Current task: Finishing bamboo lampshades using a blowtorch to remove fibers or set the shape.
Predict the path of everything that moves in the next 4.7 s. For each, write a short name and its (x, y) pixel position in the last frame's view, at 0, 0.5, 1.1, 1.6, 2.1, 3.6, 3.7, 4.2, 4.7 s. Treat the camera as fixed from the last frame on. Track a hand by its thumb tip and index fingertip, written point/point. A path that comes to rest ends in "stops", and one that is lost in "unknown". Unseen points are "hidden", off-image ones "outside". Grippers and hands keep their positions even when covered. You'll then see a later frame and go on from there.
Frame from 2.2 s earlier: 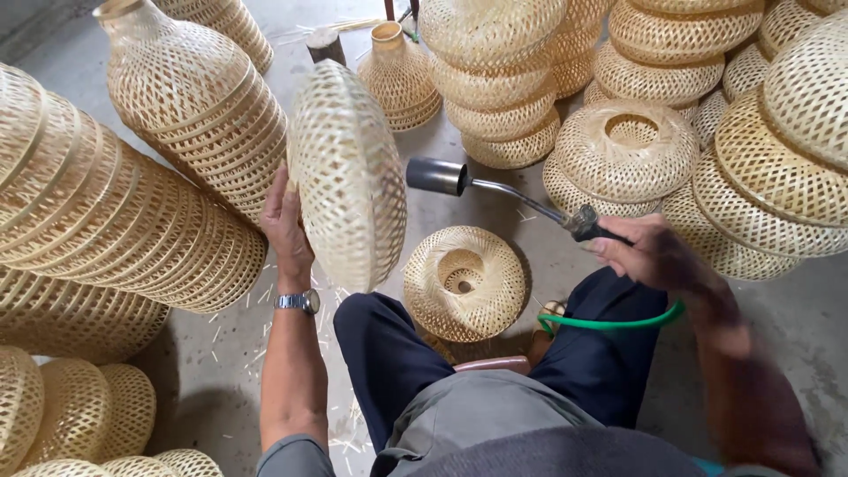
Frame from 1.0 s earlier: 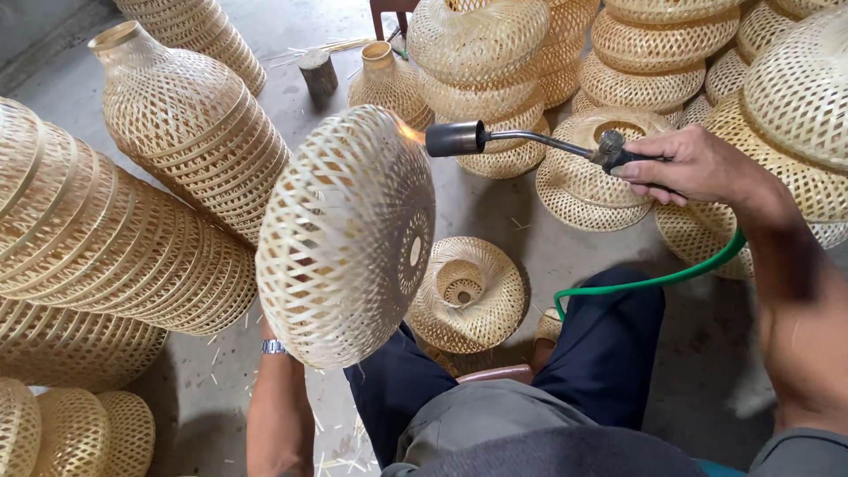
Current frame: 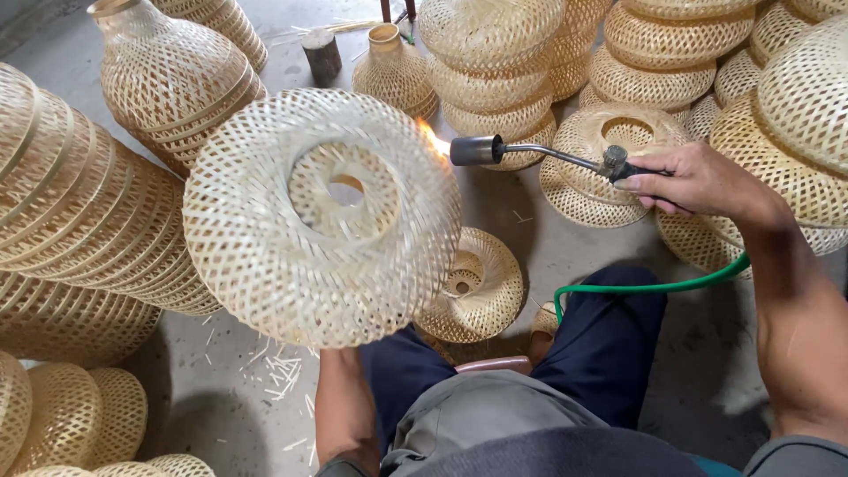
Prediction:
gas blowtorch with green hose: (554, 152) (537, 187) (528, 170) (516, 159) (506, 141) (541, 142) (548, 149) (505, 168) (466, 180)
round woven bamboo lampshade: (323, 216) (312, 193) (318, 206) (326, 219) (337, 223) (343, 222) (335, 206) (354, 212) (353, 210)
left hand: (269, 228)/(293, 199) (269, 241)/(287, 209) (279, 254)/(293, 225) (284, 255)/(300, 227) (289, 257)/(307, 232) (306, 252)/(328, 231) (309, 258)/(330, 237) (310, 248)/(330, 227) (294, 236)/(312, 212)
right hand: (630, 187)/(614, 178) (612, 209)/(601, 200) (597, 202)/(593, 205) (581, 185)/(579, 196) (570, 164)/(560, 165) (605, 160)/(592, 161) (609, 169)/(599, 173) (569, 184)/(565, 190) (543, 192)/(525, 183)

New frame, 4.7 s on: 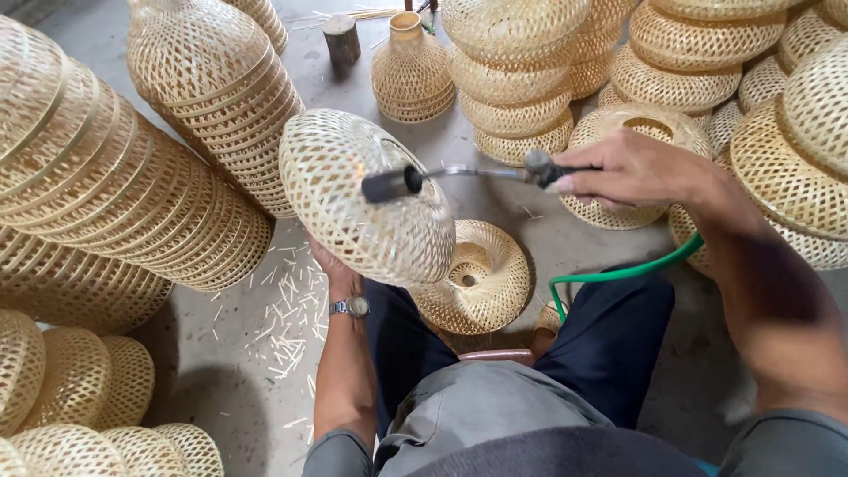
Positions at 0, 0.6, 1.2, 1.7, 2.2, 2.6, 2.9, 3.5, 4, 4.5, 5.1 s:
gas blowtorch with green hose: (484, 172) (523, 188) (549, 169) (570, 145) (538, 119) (528, 144) (527, 194) (503, 93) (478, 178) (542, 163) (540, 96)
round woven bamboo lampshade: (366, 199) (340, 188) (324, 188) (316, 184) (363, 203) (342, 195) (333, 180) (363, 212) (349, 191) (307, 177) (333, 202)
left hand: (306, 222)/(325, 199) (297, 231)/(310, 202) (294, 229)/(308, 201) (288, 208)/(309, 180) (268, 229)/(292, 202) (270, 260)/(294, 233) (280, 275)/(304, 249) (295, 231)/(322, 208) (294, 228)/(313, 203) (281, 229)/(302, 203) (261, 217)/(291, 189)
right hand: (561, 188)/(543, 178) (598, 202)/(593, 205) (614, 194)/(609, 206) (630, 169)/(616, 178) (618, 133)/(604, 146) (606, 169)/(588, 160) (604, 212)/(593, 208) (574, 125)/(564, 113) (557, 201)/(543, 176) (611, 183)/(599, 184) (604, 113)/(602, 131)

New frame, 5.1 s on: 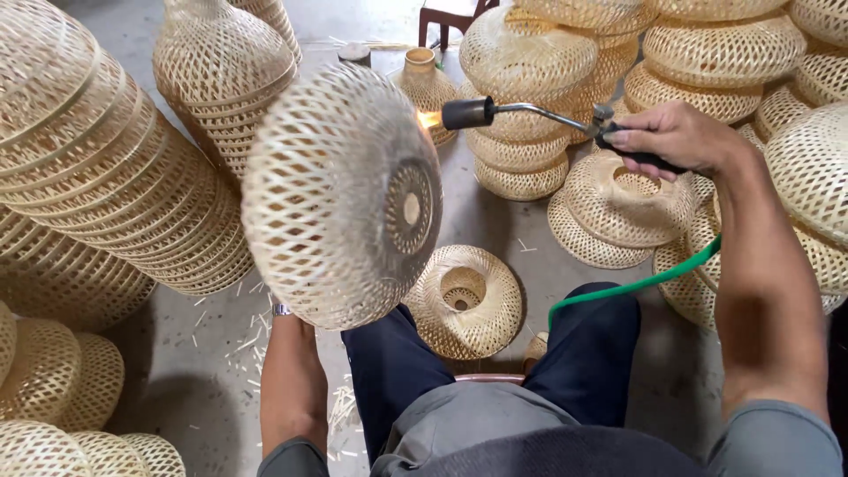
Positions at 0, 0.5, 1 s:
gas blowtorch with green hose: (556, 118) (485, 195) (501, 165)
round woven bamboo lampshade: (342, 196) (307, 175) (277, 196)
left hand: (268, 201)/(301, 179) (250, 204)/(273, 178) (232, 222)/(262, 202)
right hand: (615, 140)/(610, 157) (556, 205)/(543, 207) (550, 179)/(560, 195)

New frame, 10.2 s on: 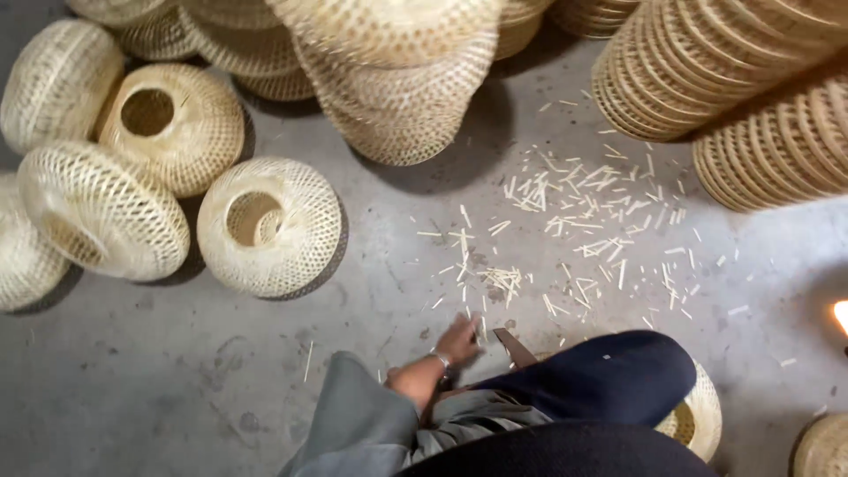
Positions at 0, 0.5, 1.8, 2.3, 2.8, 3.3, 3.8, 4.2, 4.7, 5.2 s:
round woven bamboo lampshade: (692, 413) (692, 413) (615, 373) (816, 300) outside outside outside outside outside outside
left hand: (479, 347)/(474, 311) (486, 292)/(485, 283) (583, 382)/(590, 376) (720, 343)/(733, 330) (748, 305)/(757, 287) (729, 306)/(739, 293) (727, 323)/(779, 298) (727, 332)/(778, 319) (750, 333)/(804, 339) (802, 344)/(845, 351)

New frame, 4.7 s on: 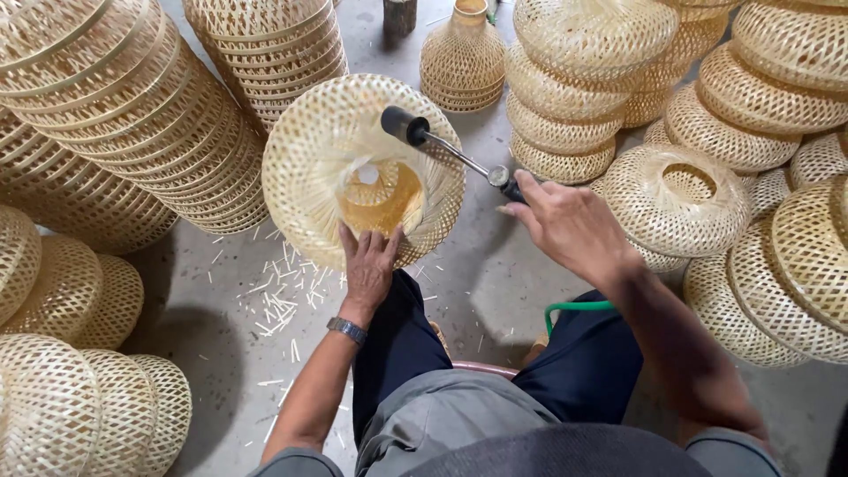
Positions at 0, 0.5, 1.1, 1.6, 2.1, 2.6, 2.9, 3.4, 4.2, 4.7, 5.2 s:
gas blowtorch with green hose: (464, 159) (453, 131) (480, 109) (434, 136) (476, 156) (476, 173) (459, 191) (450, 166) (438, 168) (467, 167) (476, 154)
round woven bamboo lampshade: (363, 174) (366, 162) (369, 165) (373, 170) (364, 171) (361, 172) (354, 182) (365, 174) (382, 170) (389, 158) (389, 126)
left hand: (389, 251)/(397, 224) (394, 231)/(405, 209) (393, 240)/(402, 219) (396, 241)/(403, 221) (394, 234)/(401, 217) (393, 232)/(405, 212) (410, 238)/(410, 206) (434, 220)/(430, 199) (444, 226)/(441, 209) (434, 233)/(445, 198) (426, 231)/(425, 210)
right hand: (510, 213)/(522, 175) (508, 181)/(513, 150) (530, 153)/(537, 136) (490, 178)/(499, 152) (521, 201)/(537, 178) (517, 224)/(528, 189) (503, 240)/(512, 204) (490, 200)/(490, 175) (470, 198)/(483, 186) (506, 188)/(508, 186) (501, 178)/(505, 181)

